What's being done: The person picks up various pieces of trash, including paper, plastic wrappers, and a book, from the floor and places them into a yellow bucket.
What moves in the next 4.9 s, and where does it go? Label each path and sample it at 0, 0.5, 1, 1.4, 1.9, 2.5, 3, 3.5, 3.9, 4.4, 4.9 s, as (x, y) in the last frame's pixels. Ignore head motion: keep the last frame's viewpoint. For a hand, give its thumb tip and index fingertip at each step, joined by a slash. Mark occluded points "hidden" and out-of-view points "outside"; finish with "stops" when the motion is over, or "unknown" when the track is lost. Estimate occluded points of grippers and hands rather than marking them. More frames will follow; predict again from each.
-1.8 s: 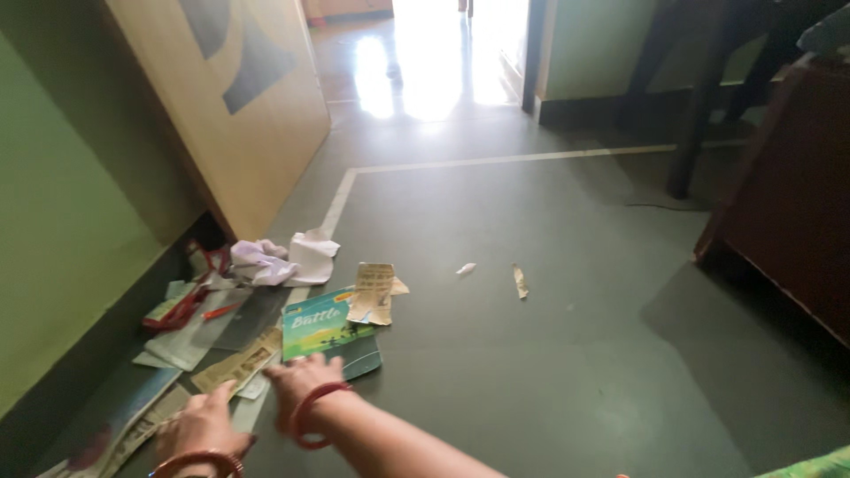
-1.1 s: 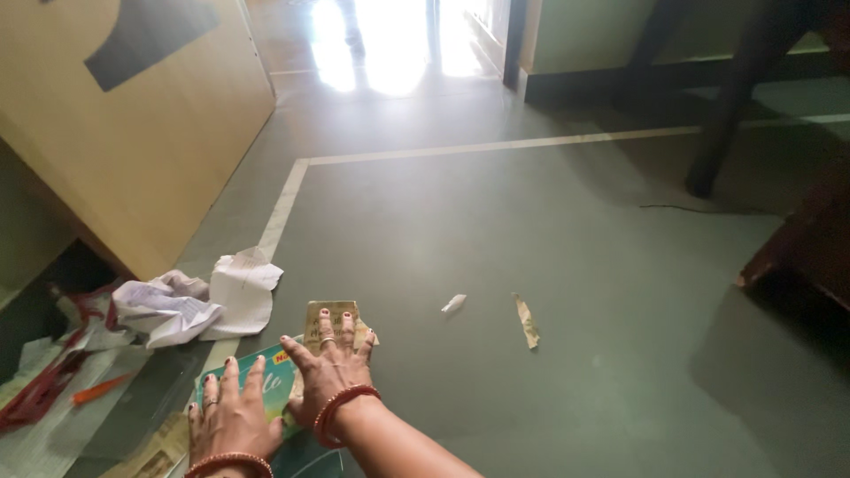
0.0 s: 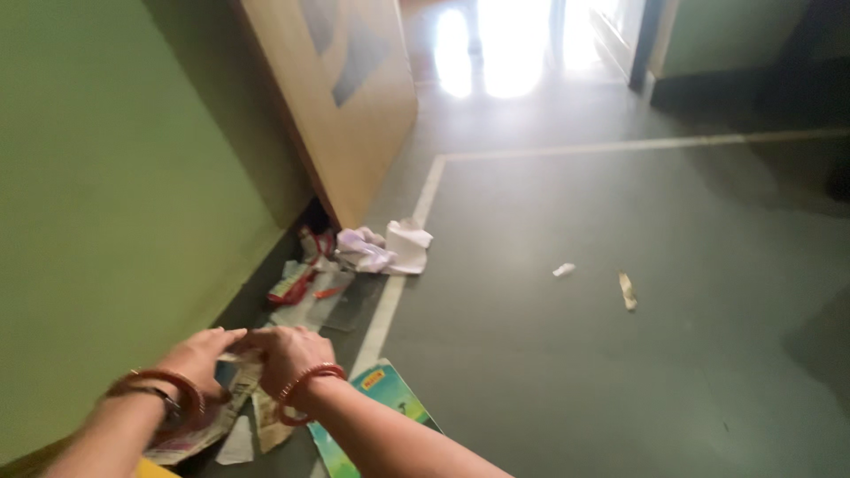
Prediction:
green notebook: (376, 422) (376, 422) (376, 422) (376, 422) (376, 422) (368, 427) (361, 444) (355, 450) (354, 430) (271, 391) (261, 404)
torn newspaper piece with bold print: (242, 356) (11, 456) hidden hidden hidden hidden hidden hidden hidden hidden hidden
left hand: (232, 391)/(249, 330) outside/(10, 454) (94, 473)/outside outside (151, 386)/(147, 352) (308, 451)/(277, 431) (306, 443)/(275, 445) (293, 442)/(294, 437) (285, 436)/(274, 430) (285, 399)/(285, 419) (261, 385)/(262, 399)
right hand: (273, 364)/(248, 350) (48, 418)/(10, 420) (103, 477)/(102, 471) outside (187, 373)/(165, 355) (319, 458)/(315, 401) (306, 453)/(296, 412) outside/(303, 427) outside/(303, 419) (271, 376)/(274, 365) (285, 374)/(316, 374)

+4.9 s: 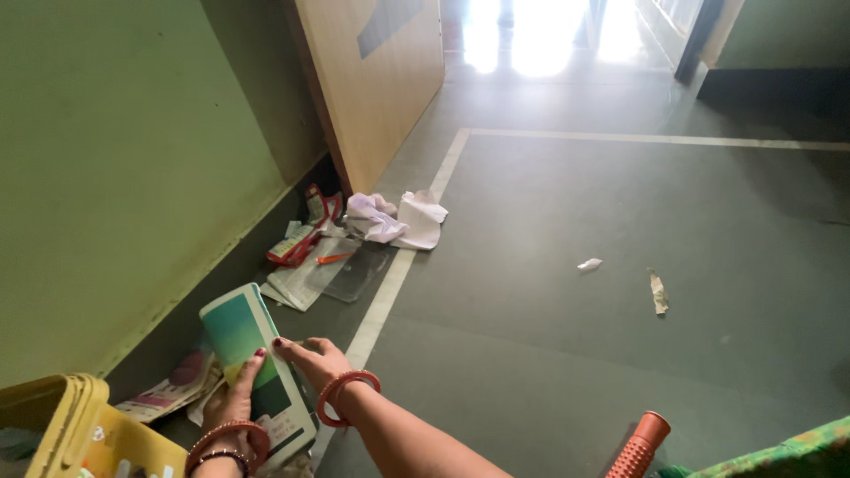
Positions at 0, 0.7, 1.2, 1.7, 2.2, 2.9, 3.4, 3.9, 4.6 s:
green notebook: (259, 374) (133, 345) outside outside outside outside stops
crumpled brown newspaper piece: hidden outside outside outside outside outside outside (288, 477) (266, 425)
left hand: (257, 354)/(254, 368) (148, 311)/(140, 312) outside outside (25, 434)/outside (116, 343)/(122, 315) (253, 444)/(230, 404) (264, 435)/(247, 402) (253, 408)/(262, 393)
right hand: (283, 344)/(312, 345) (161, 337)/(178, 339) outside/(9, 321) outside outside (147, 365)/(147, 332) (268, 462)/(262, 392) (294, 463)/(277, 398) (271, 426)/(268, 395)

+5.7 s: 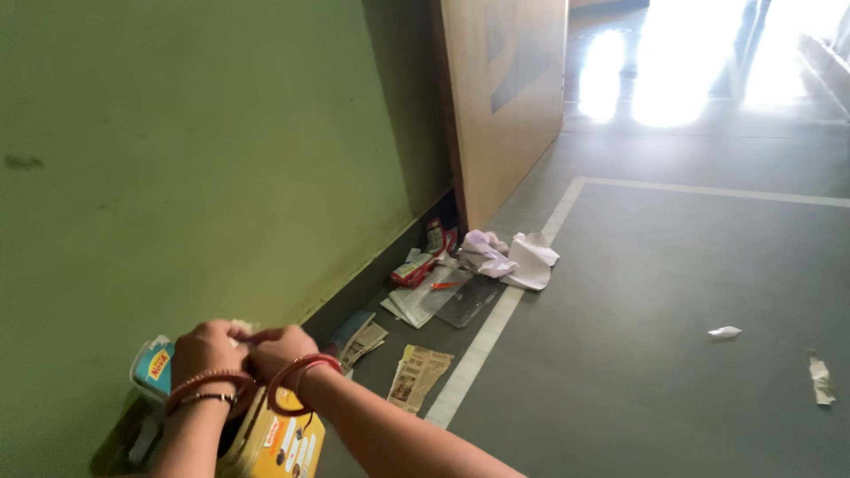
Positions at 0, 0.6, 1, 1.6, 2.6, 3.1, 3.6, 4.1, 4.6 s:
flat yellowed newspaper scrap: (418, 377) (418, 377) (418, 377) (418, 377) (425, 365) (403, 375) (336, 324) hidden hidden
left hand: (249, 340)/(248, 333) (214, 401)/(223, 382) (220, 372)/(211, 374) (234, 375)/(211, 356) (382, 418)/(389, 372) (381, 398)/(387, 387) (317, 333)/(316, 310) (201, 362)/(197, 364) (221, 394)/(211, 378)
right hand: (248, 354)/(247, 344) (236, 392)/(281, 348) (230, 386)/(239, 375) (229, 415)/(266, 364) (406, 414)/(408, 377) (406, 401)/(406, 396) (329, 332)/(322, 313) (204, 393)/(207, 353) (229, 395)/(224, 379)

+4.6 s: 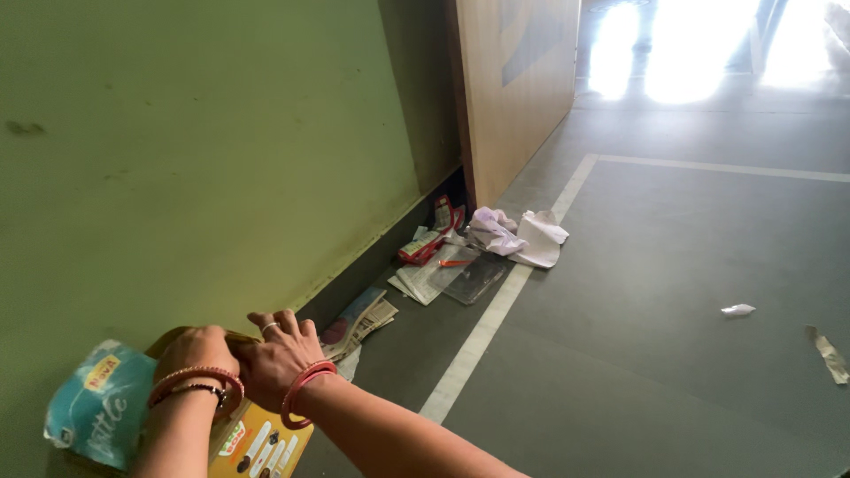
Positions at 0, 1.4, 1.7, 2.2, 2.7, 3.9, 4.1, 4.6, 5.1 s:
small white paper scrap: (348, 362) (348, 362) (348, 362) (349, 362) hidden (343, 328) hidden hidden hidden
left hand: (228, 364)/(218, 348) (325, 358)/(314, 333) (303, 371)/(288, 378) (339, 391)/(339, 365) (367, 385)/(363, 363) (342, 330)/(345, 318) (276, 315)/(288, 301) (164, 372)/(156, 370) (157, 381)/(158, 371)
right hand: (233, 363)/(228, 348) (354, 409)/(332, 358) (344, 410)/(321, 368) (376, 422)/(340, 378) (387, 400)/(380, 371) (355, 337)/(353, 329) (289, 324)/(292, 318) (178, 380)/(173, 364) (190, 421)/(192, 397)

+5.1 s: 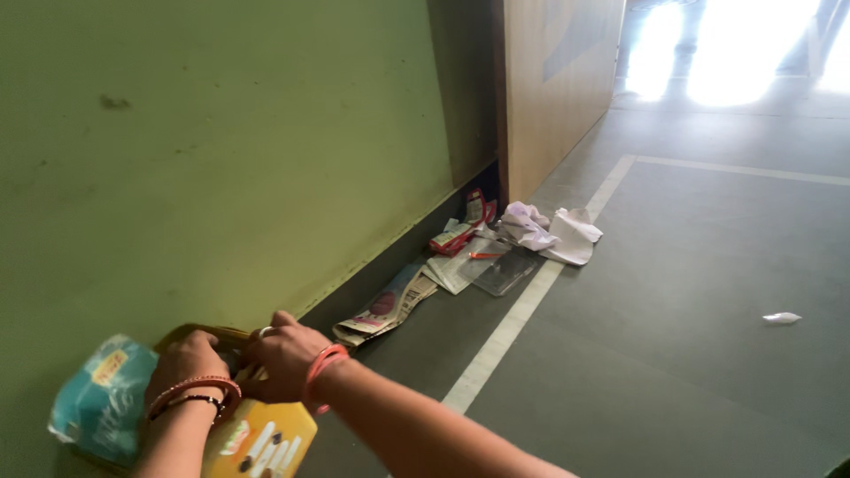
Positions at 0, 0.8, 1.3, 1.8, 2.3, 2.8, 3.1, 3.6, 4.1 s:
folded newspaper with pink and blue print: (386, 307) (386, 307) (386, 307) (396, 283) (403, 294) (413, 345) (424, 357) (439, 334) (432, 336)
left hand: (208, 354)/(208, 346) (294, 318)/(296, 295) (360, 359)/(338, 324) (372, 367)/(358, 341) (367, 352)/(359, 339) (387, 374)/(364, 358) (397, 374)/(384, 380) (404, 341)/(394, 324) (392, 346)/(388, 330)
right hand: (245, 391)/(245, 370) (315, 351)/(317, 315) (396, 371)/(374, 324) (385, 366)/(371, 339) (394, 389)/(388, 369) (413, 363)/(422, 363) (431, 377)/(452, 358) (438, 357)/(448, 337) (442, 342)/(448, 318)

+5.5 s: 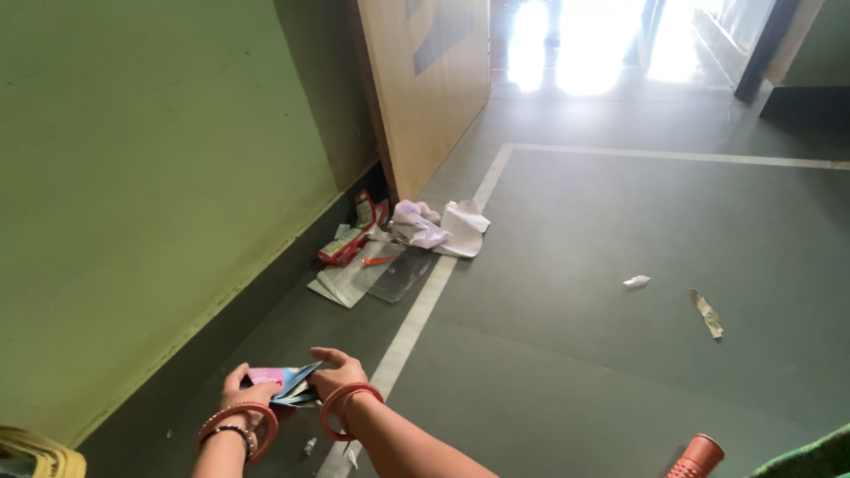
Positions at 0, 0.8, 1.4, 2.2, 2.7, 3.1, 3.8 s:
folded newspaper with pink and blue print: (282, 384) outside hidden hidden outside outside hidden
left hand: (281, 386)/(251, 370) outside (16, 468)/outside (22, 458)/outside (172, 380)/(171, 362) (261, 403)/(264, 379) (295, 453)/(301, 438)
right hand: (313, 378)/(310, 355) (4, 386)/outside outside outside/(3, 455) (182, 392)/(170, 368) (281, 404)/(265, 388) (315, 450)/(313, 443)

